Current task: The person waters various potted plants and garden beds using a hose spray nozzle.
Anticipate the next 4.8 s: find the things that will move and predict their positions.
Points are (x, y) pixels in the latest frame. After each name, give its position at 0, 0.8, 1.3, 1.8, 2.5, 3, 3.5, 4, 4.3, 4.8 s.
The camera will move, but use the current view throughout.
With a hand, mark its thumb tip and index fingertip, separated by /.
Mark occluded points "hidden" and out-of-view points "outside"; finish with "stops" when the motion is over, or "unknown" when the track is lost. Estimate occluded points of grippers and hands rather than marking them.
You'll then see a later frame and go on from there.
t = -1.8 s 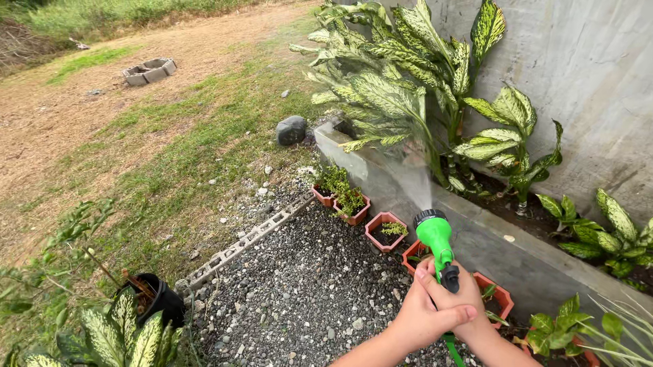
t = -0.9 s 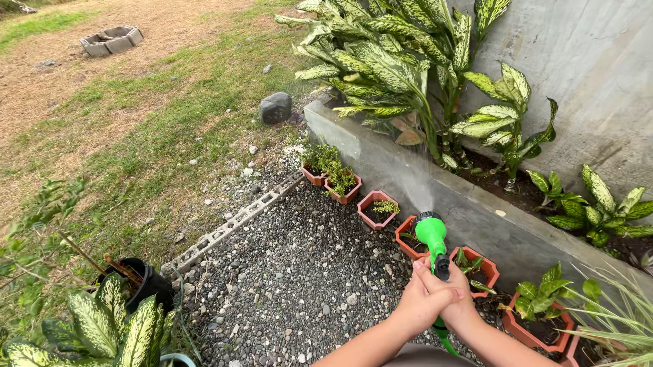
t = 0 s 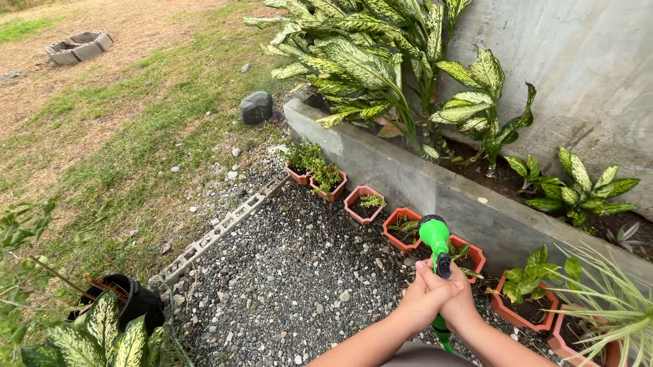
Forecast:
green hose spray nozzle: (439, 248) (391, 258) (320, 304) (318, 314) (318, 319) (317, 323) (380, 281) (365, 284) (355, 280) (433, 303)
left hand: (457, 286)/(445, 260) (430, 297)/(407, 272) (372, 308)/(337, 304) (376, 327)/(327, 314) (374, 328)/(331, 319) (359, 326)/(337, 318) (415, 308)/(400, 291) (397, 310)/(383, 294) (383, 309)/(372, 289) (457, 342)/(448, 324)
right hand: (423, 270)/(425, 270) (385, 282)/(390, 279) (335, 328)/(339, 323) (332, 336)/(332, 326) (332, 343)/(334, 334) (328, 348)/(335, 347) (376, 305)/(383, 307) (362, 307)/(368, 312) (350, 303)/(358, 306) (420, 320)/(425, 332)

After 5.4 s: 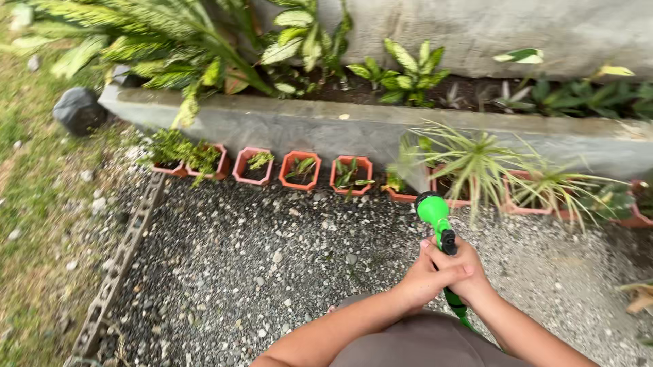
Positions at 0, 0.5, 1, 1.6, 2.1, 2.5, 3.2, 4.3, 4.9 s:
green hose spray nozzle: (441, 226) outside outside outside outside outside outside outside outside
left hand: (466, 272)/(450, 240) (564, 243)/(554, 228) (613, 188)/(611, 189) (622, 119)/(621, 130) outside outside outside outside outside
right hand: (426, 245)/(430, 249) (627, 229)/(625, 239) outside outside outside outside outside outside outside

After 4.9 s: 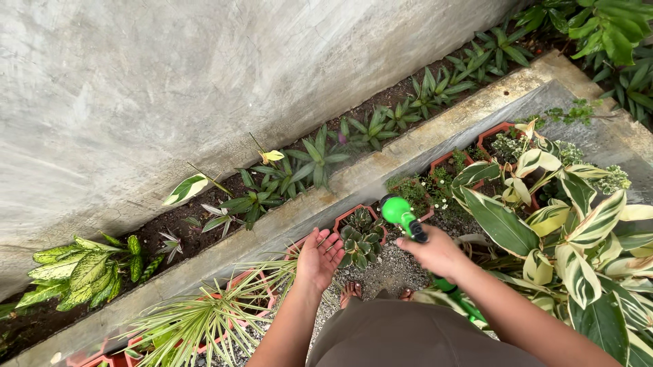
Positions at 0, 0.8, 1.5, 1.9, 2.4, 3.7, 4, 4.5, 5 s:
green hose spray nozzle: (408, 222) (380, 231) (381, 236) (439, 224) (392, 237) (368, 239) (424, 226) (539, 243) (645, 274)
left hand: (316, 230)/(327, 232) (293, 255)/(305, 256) (290, 260)/(301, 262) (318, 239)/(329, 244) (303, 250)/(314, 252) (285, 261)/(296, 261) (314, 236)/(324, 239) (360, 225)/(372, 230) (393, 226)/(402, 233)
right hand: (398, 245)/(405, 246) (372, 254)/(379, 256) (372, 257)/(381, 260) (423, 242)/(433, 249) (383, 260)/(390, 261) (361, 262)/(367, 262) (411, 247)/(420, 250) (508, 255)/(517, 265) (593, 274)/(593, 284)

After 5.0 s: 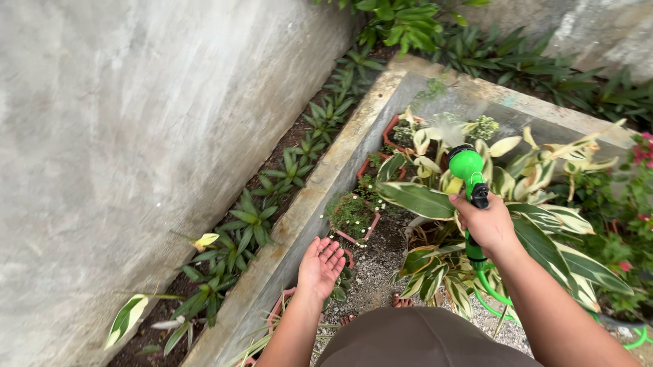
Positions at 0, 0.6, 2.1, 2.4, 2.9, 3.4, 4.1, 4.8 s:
green hose spray nozzle: (474, 182) (610, 210) (627, 208) (625, 209) (597, 210) (584, 213) stops
left hand: (317, 238)/(328, 241) (371, 226)/(382, 230) (398, 226)/(409, 230) (392, 225)/(402, 229) (386, 230)/(396, 233) (381, 226)/(392, 228) (386, 224)/(397, 227) (383, 227)/(393, 230)
right hand: (451, 198)/(456, 205) (572, 210)/(572, 220) (587, 212)/(587, 224) (588, 214)/(589, 226) (561, 215)/(562, 226) (550, 219)/(552, 230) stops

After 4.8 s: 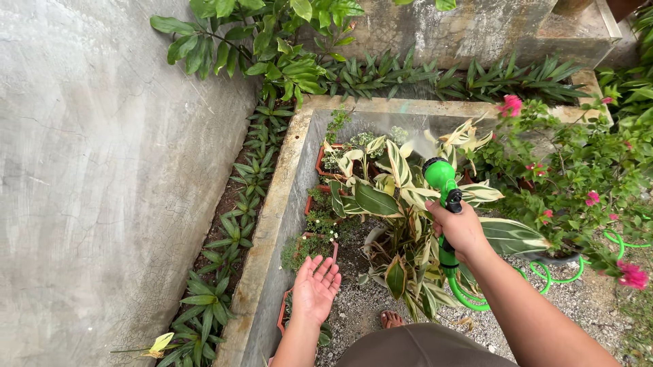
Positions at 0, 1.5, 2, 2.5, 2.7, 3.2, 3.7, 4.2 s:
green hose spray nozzle: (448, 191) (383, 190) (353, 194) (356, 192) (355, 192) (346, 196) (307, 281) outside
left hand: (307, 259)/(319, 259) (270, 276)/(283, 272) (250, 295)/(265, 289) (254, 293)/(267, 287) (252, 293)/(266, 287) (248, 290)/(261, 285) outside outside
right hand: (428, 203)/(432, 212) (367, 208)/(376, 214) (341, 212)/(350, 215) (343, 211)/(352, 215) (343, 211)/(351, 213) (336, 215)/(344, 218) (308, 304)/(316, 301) outside

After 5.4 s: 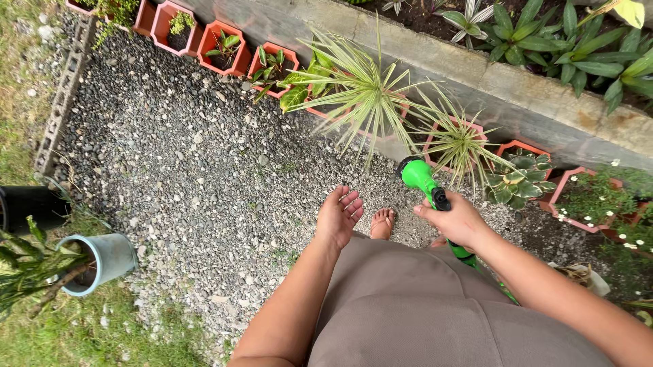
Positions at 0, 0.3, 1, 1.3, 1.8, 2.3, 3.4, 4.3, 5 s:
green hose spray nozzle: (430, 188) (437, 186) (457, 187) (458, 186) (458, 184) (451, 186) (519, 190) (518, 174) (526, 166)
left hand: (339, 189)/(348, 190) (348, 188)/(357, 190) (365, 187)/(374, 188) (366, 186)/(375, 188) (366, 187)/(375, 187) (366, 186)/(374, 187) (382, 177)/(390, 178) (369, 187)/(377, 188) (371, 197)/(382, 193)
right hand: (419, 211)/(428, 214) (421, 208)/(431, 210) (440, 207)/(451, 210) (441, 205)/(451, 209) (441, 203)/(450, 208) (437, 206)/(447, 207) (490, 201)/(495, 205) (485, 194)/(492, 191) (493, 188)/(502, 184)

